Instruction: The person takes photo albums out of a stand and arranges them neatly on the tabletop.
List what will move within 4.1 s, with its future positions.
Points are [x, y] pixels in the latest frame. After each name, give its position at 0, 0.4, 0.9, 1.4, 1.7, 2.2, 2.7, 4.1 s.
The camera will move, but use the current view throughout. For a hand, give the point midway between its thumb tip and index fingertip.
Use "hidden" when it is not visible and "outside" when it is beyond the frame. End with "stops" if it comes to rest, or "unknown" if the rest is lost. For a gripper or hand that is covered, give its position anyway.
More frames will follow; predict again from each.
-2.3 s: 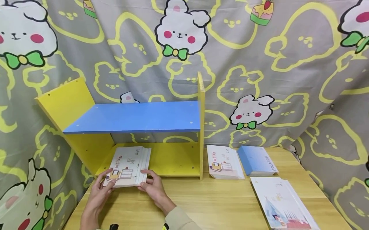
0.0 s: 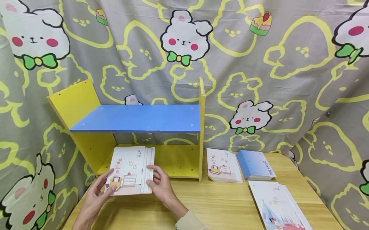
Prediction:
stack of white photo albums with room illustration: [130, 171] [130, 171] [130, 170] [131, 171] [132, 171] [137, 172] [141, 172] [158, 173]
left hand: [113, 180] [113, 180] [113, 180] [112, 181] [113, 182] [118, 183] [123, 183] [141, 182]
right hand: [146, 175] [146, 175] [148, 175] [149, 176] [150, 177] [156, 177] [161, 178] [178, 180]

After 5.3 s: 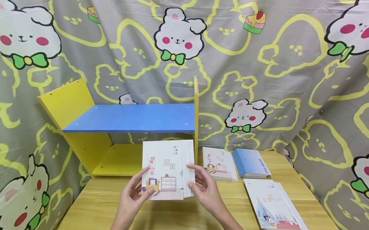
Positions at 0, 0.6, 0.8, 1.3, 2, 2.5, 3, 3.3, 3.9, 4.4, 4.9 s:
stack of white photo albums with room illustration: [168, 169] [175, 169] [177, 169] [184, 170] [193, 171] [201, 172] [208, 173] [211, 173] [216, 175] [220, 176] [222, 179]
left hand: [150, 180] [157, 180] [159, 180] [166, 180] [177, 180] [184, 180] [191, 181] [193, 180] [197, 181] [201, 183] [204, 185]
right hand: [188, 177] [195, 176] [198, 176] [204, 177] [214, 178] [221, 179] [228, 180] [231, 179] [237, 181] [241, 183] [243, 185]

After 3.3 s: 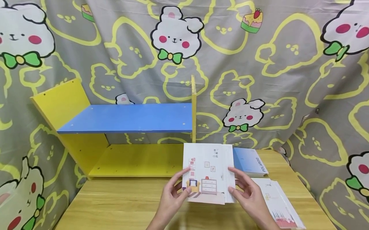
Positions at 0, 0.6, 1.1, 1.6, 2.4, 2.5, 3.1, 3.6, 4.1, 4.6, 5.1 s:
stack of white photo albums with room illustration: [209, 173] [214, 175] [218, 176] [220, 179] [223, 183] [223, 183] [223, 187] [223, 190] [224, 192] [224, 194] [224, 198]
left hand: [191, 180] [196, 181] [200, 183] [202, 185] [205, 189] [205, 189] [206, 193] [206, 195] [208, 198] [208, 200] [207, 205]
right hand: [229, 179] [235, 180] [239, 183] [241, 185] [243, 188] [243, 189] [243, 192] [243, 195] [244, 197] [243, 199] [243, 203]

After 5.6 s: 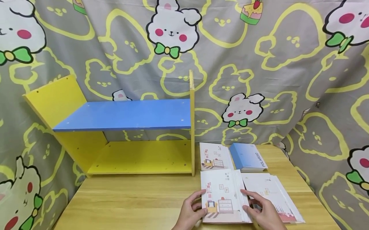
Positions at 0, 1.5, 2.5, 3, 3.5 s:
right hand: [243, 201] [242, 207] [239, 207] [237, 209] [236, 198]

